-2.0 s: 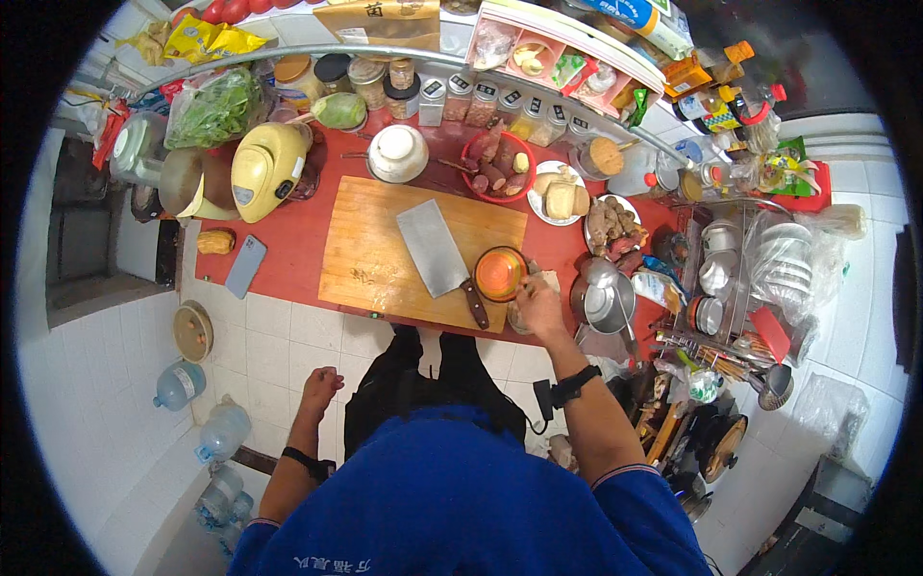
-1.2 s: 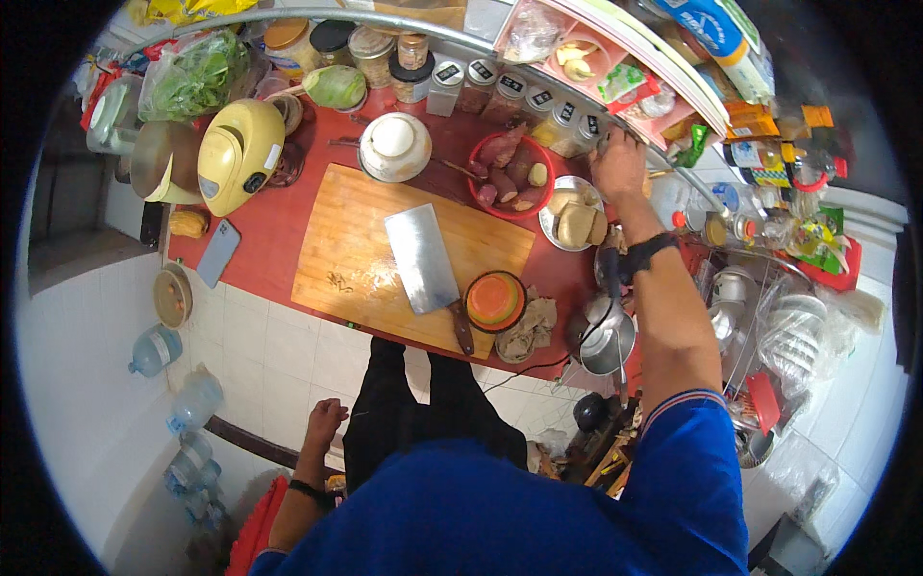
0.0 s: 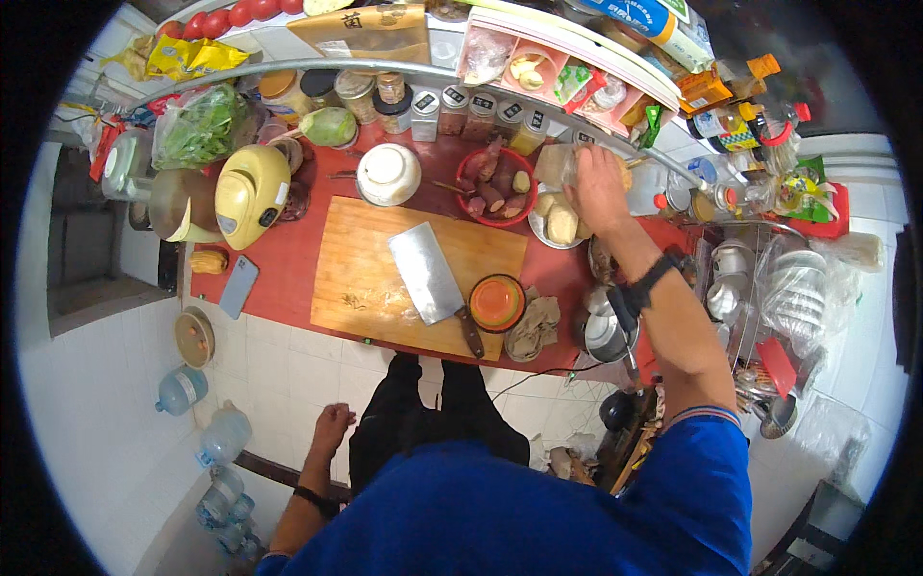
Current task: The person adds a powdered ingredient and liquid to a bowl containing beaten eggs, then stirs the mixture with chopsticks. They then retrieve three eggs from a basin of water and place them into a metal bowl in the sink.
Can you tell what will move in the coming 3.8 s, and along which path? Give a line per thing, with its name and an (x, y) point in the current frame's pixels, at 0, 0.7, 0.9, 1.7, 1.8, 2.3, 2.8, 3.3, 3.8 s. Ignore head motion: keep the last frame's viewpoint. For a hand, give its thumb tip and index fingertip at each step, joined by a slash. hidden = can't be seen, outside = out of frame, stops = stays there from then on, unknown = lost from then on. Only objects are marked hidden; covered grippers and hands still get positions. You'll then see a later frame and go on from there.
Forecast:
clear square jar of oat flakes: (560, 167) (406, 354) (401, 362) (398, 351) (402, 350) (426, 397) (461, 413) (492, 379) (524, 342)
silver oat jar lid with black label: (580, 168) (407, 346) (401, 350) (387, 335) (392, 332) (412, 384) (439, 409) (415, 362) (373, 372)
left hand: (345, 405)/(348, 407) (429, 379)/(415, 325) (421, 387)/(402, 333) (416, 387)/(402, 338) (421, 384)/(407, 334) (441, 433)/(444, 387) (432, 430)/(448, 373) (431, 373)/(421, 345) (389, 380)/(377, 364)
right hand: (573, 185)/(578, 152) (415, 373)/(402, 330) (406, 380)/(394, 329) outside outside (437, 434)/(465, 373) (455, 439)/(479, 394) (487, 407)/(520, 376) (519, 362)/(553, 341)

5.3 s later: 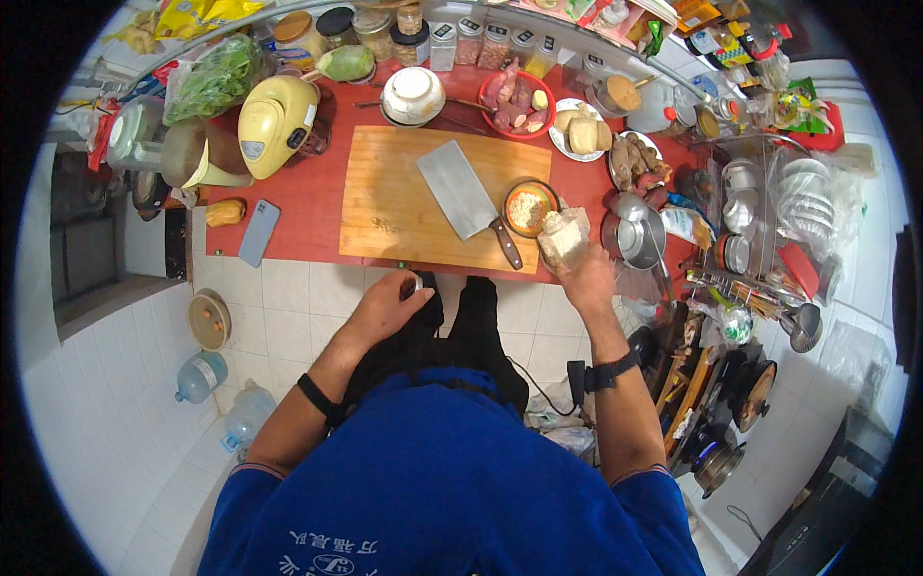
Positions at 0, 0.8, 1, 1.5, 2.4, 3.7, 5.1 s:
clear square jar of oat flakes: (564, 240) (561, 241) (560, 242) (561, 254) (556, 246) (452, 339) (473, 332)
silver oat jar lid with black label: (411, 287) (404, 287) (404, 286) (406, 283) (412, 284) (438, 265) (469, 274)
left hand: (430, 293)/(415, 286) (422, 292)/(406, 285) (422, 292)/(406, 284) (424, 290)/(406, 278) (430, 291)/(414, 279) (460, 299)/(463, 261) (463, 296)/(485, 253)
right hand: (557, 266)/(590, 249) (551, 261)/(585, 247) (553, 262)/(586, 247) (551, 275)/(579, 265) (544, 270)/(570, 257) (452, 370)/(439, 312) (467, 366)/(467, 294)

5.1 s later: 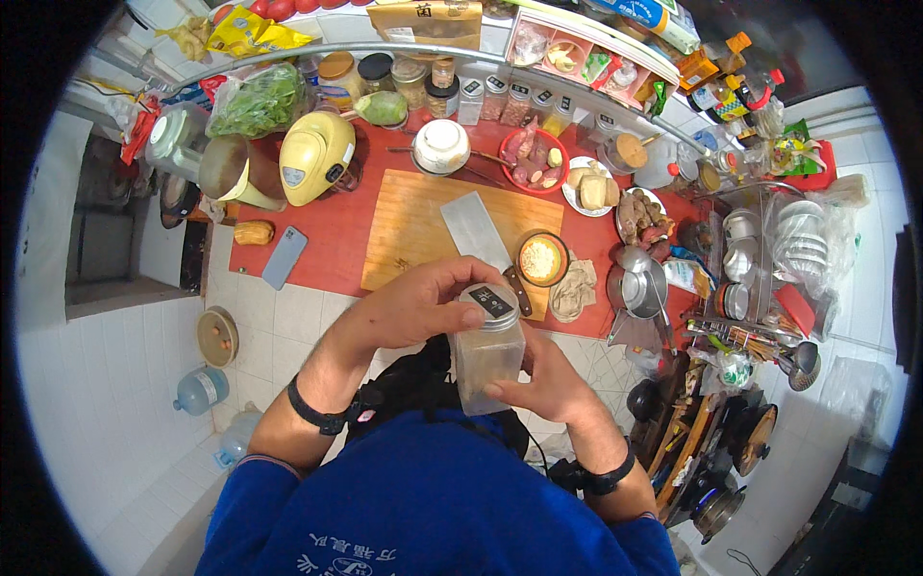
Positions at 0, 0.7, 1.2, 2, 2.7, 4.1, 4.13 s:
clear square jar of oat flakes: (487, 360) (479, 355) (486, 366) (493, 362) (513, 319) (590, 135) (589, 133)
silver oat jar lid with black label: (490, 304) (476, 297) (485, 302) (498, 297) (518, 261) (604, 132) (603, 131)
left hand: (486, 319)/(504, 288) (465, 304)/(484, 276) (469, 304)/(499, 280) (489, 303)/(506, 285) (507, 281)/(512, 252) (461, 310)/(444, 290) (462, 312)/(444, 292)
right hand: (480, 390)/(484, 326) (475, 386)/(474, 320) (485, 394)/(476, 332) (497, 386)/(481, 337) (516, 337)/(504, 303) (593, 144)/(615, 121) (592, 143)/(614, 120)

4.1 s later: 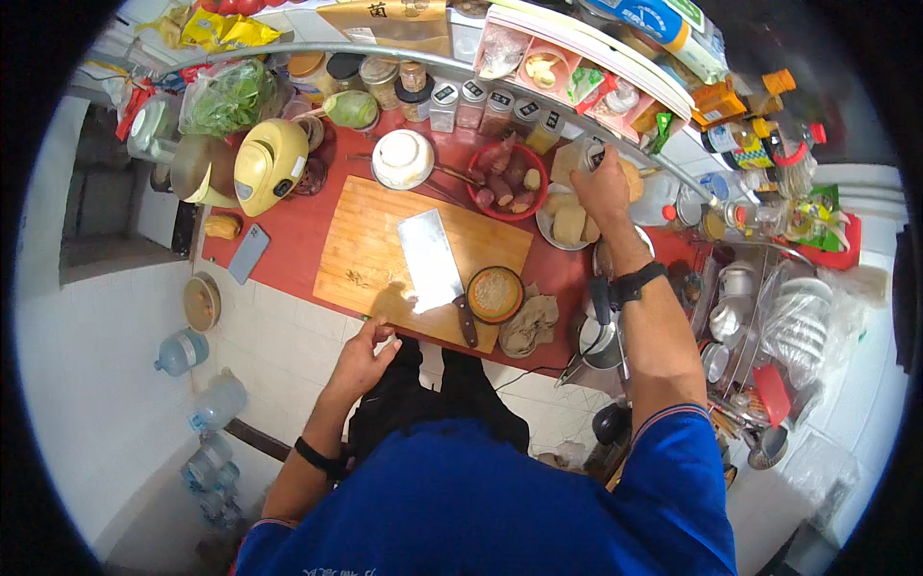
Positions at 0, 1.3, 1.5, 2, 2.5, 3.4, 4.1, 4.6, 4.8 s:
silver oat jar lid with black label: (594, 156) hidden hidden hidden (573, 145) stops
clear square jar of yellow grain: (544, 132) (544, 132) (539, 139) (540, 141) (510, 254) (436, 388) (428, 401) (438, 395) (444, 389)
silver grain jar lid with black label: (554, 118) (554, 118) (547, 127) (550, 132) (540, 247) (407, 388) (405, 392) (426, 378) (433, 373)
left hand: (396, 343)/(385, 317) (409, 347)/(397, 328) (412, 347)/(402, 325) (414, 353)/(404, 331) (429, 343)/(412, 293) (422, 379)/(439, 341) (427, 379)/(424, 356) (447, 363)/(433, 346) (451, 358)/(437, 342)
right hand: (575, 171)/(608, 147) (545, 147)/(558, 115) (540, 150)/(557, 121) (550, 154)/(557, 118) (531, 269)/(559, 214) (434, 396)/(465, 356) (427, 412)/(456, 379) (436, 406)/(465, 380) (440, 403)/(469, 376)

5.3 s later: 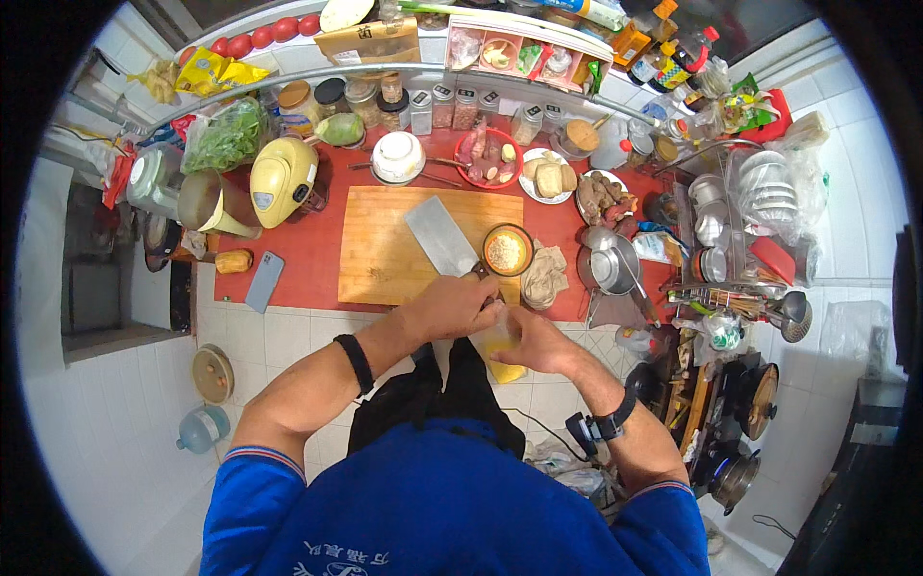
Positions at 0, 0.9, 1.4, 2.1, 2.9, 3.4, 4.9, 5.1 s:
clear square jar of yellow grain: (502, 348) (507, 325) (511, 321) (509, 338) (503, 325) (494, 325) (542, 268) (540, 258)
silver grain jar lid with black label: (489, 301) (490, 301) (493, 296) (491, 302) (490, 292) (482, 296) (360, 366) (360, 367)
left hand: (495, 308)/(487, 295) (500, 307)/(492, 290) (500, 310)/(500, 286) (498, 312)/(494, 293) (502, 297)/(486, 288) (488, 296)/(466, 299) (356, 341)/(363, 359) (357, 342)/(363, 360)
right hand: (496, 362)/(511, 331) (507, 342)/(524, 310) (509, 337)/(526, 304) (505, 350)/(519, 321) (501, 343)/(519, 309) (495, 345)/(512, 311) (545, 289)/(561, 251) (544, 283)/(559, 245)

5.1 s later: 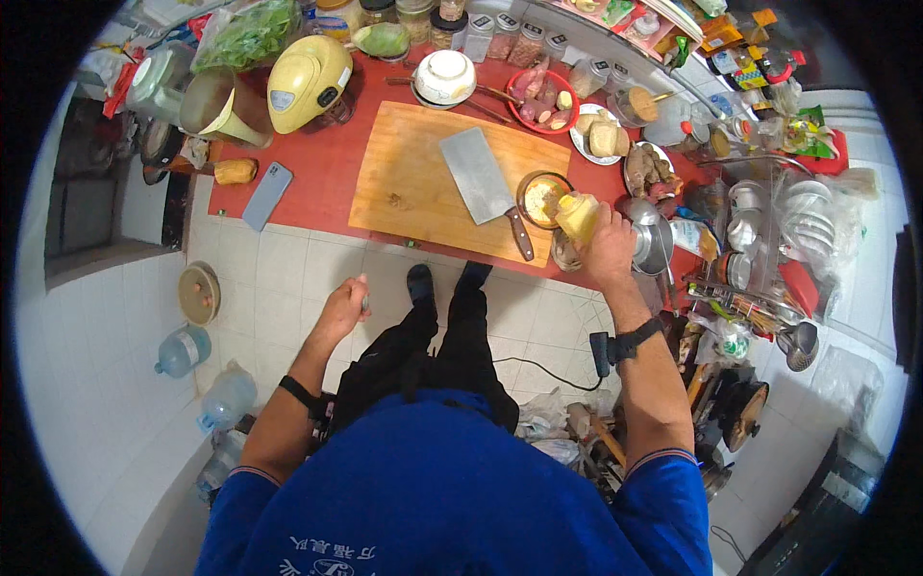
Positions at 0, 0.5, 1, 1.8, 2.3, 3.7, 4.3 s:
clear square jar of yellow grain: (580, 217) (584, 222) (584, 234) (587, 224) (585, 236) (567, 239) (542, 265)
silver grain jar lid with black label: (363, 302) (364, 303) (366, 301) (369, 303) (372, 303) (374, 287) (479, 240)
left hand: (364, 275)/(366, 295) (365, 278)/(367, 297) (366, 276)/(368, 297) (370, 275)/(371, 296) (372, 276)/(372, 297) (377, 257)/(375, 278) (503, 228)/(485, 227)
right hand: (579, 245)/(604, 209) (584, 246)/(608, 210) (584, 256)/(609, 222) (585, 246)/(611, 217) (582, 257)/(610, 228) (561, 257)/(590, 244) (525, 283)/(559, 275)

